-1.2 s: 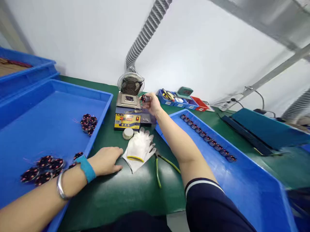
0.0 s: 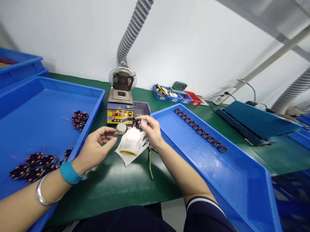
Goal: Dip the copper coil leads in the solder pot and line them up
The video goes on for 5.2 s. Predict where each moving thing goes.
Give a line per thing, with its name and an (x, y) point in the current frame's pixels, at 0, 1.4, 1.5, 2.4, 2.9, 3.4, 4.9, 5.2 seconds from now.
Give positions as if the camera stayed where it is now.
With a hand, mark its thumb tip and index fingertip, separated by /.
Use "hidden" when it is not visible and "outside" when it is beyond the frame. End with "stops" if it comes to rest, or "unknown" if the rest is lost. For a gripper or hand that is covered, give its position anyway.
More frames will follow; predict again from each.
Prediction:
copper-wound coil with wire leads: (139, 123) (139, 158) (139, 157) (138, 95) (129, 88) (130, 87) (179, 144) (130, 169)
left hand: (117, 137)/(116, 130) (122, 152)/(119, 159) (123, 152)/(119, 159) (115, 151)/(114, 147) (114, 154)/(113, 150) (114, 155)/(113, 150) (129, 166)/(129, 157) (140, 169)/(136, 156)
right hand: (139, 123)/(135, 120) (137, 164)/(131, 151) (136, 161)/(131, 150) (136, 86)/(138, 94) (127, 79)/(129, 88) (128, 77)/(129, 86) (174, 147)/(173, 139) (123, 174)/(129, 167)

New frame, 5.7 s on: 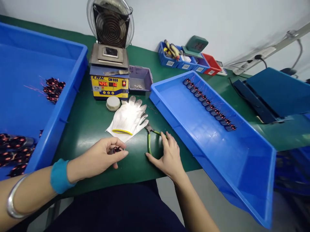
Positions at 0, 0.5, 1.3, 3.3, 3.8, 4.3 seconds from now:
copper-wound coil with wire leads: (115, 151) (114, 152) (113, 154) (157, 160) (247, 134) (247, 135)
green-handled cutting pliers: (152, 136) (156, 142) (142, 163) (162, 147) stops
right hand: (147, 152)/(161, 131) (161, 151)/(160, 142) (147, 179)/(136, 166) (154, 165)/(159, 157) (240, 132)/(248, 134) (241, 157)/(254, 148)

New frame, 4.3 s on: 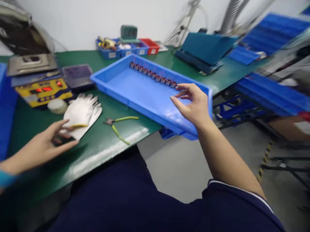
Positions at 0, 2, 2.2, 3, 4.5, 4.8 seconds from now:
copper-wound coil with wire leads: hidden outside outside (61, 122) (27, 33) (16, 37)
left hand: (80, 139)/(72, 121) outside outside (52, 132)/(45, 121) (66, 132)/(64, 133) (68, 134)/(67, 133)
right hand: (169, 101)/(173, 90) (117, 133)/(122, 129) (119, 133)/(123, 129) (57, 133)/(57, 119) (17, 33)/(30, 38) (8, 38)/(19, 38)

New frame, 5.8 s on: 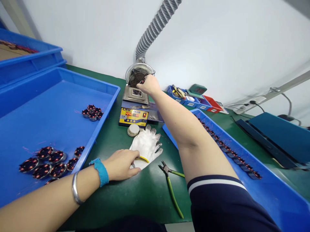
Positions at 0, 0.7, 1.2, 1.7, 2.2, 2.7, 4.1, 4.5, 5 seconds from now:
copper-wound coil with wire leads: (142, 82) (180, 112) (190, 142) (184, 142) (152, 161) (152, 161) (150, 174) (151, 171) (151, 170)
left hand: (139, 167)/(138, 161) (120, 124)/(116, 122) (97, 122)/(94, 118) unknown
right hand: (139, 84)/(143, 82) (177, 114)/(175, 107) (190, 133)/(189, 140) (184, 134)/(181, 140) (149, 167)/(152, 156) (149, 167)/(152, 156) (149, 180)/(152, 171) (150, 177)/(153, 169) (150, 177)/(152, 168)

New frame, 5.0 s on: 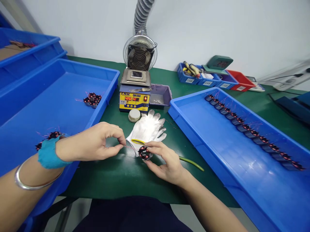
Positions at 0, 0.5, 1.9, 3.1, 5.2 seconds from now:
copper-wound coil with wire leads: (145, 153) (144, 153) (157, 80) (151, 68) hidden
left hand: (120, 145)/(124, 146) (120, 145)/(122, 149) (127, 146)/(130, 141) (128, 147)/(130, 141) (92, 108)/(86, 102)
right hand: (146, 159)/(145, 150) (145, 160)/(145, 151) (156, 72)/(158, 77) (148, 61)/(153, 68) (214, 126)/(218, 110)

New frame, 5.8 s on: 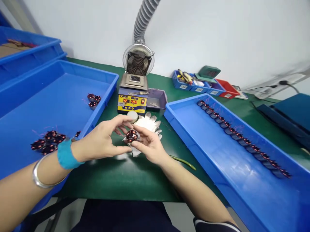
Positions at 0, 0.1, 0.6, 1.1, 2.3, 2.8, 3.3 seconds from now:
copper-wound coil with wire leads: (132, 136) (135, 136) (135, 142) (139, 137) (145, 64) stops
left hand: (133, 147)/(135, 122) (133, 152)/(130, 124) (107, 103)/(102, 122) (110, 111)/(104, 122) (129, 148)/(127, 146) (130, 149)/(128, 146) (128, 150)/(128, 146)
right hand: (131, 144)/(131, 124) (133, 146)/(133, 127) (131, 152)/(134, 136) (134, 145)/(140, 134) (138, 62)/(144, 67) (137, 64)/(143, 65) (136, 62)/(143, 65)

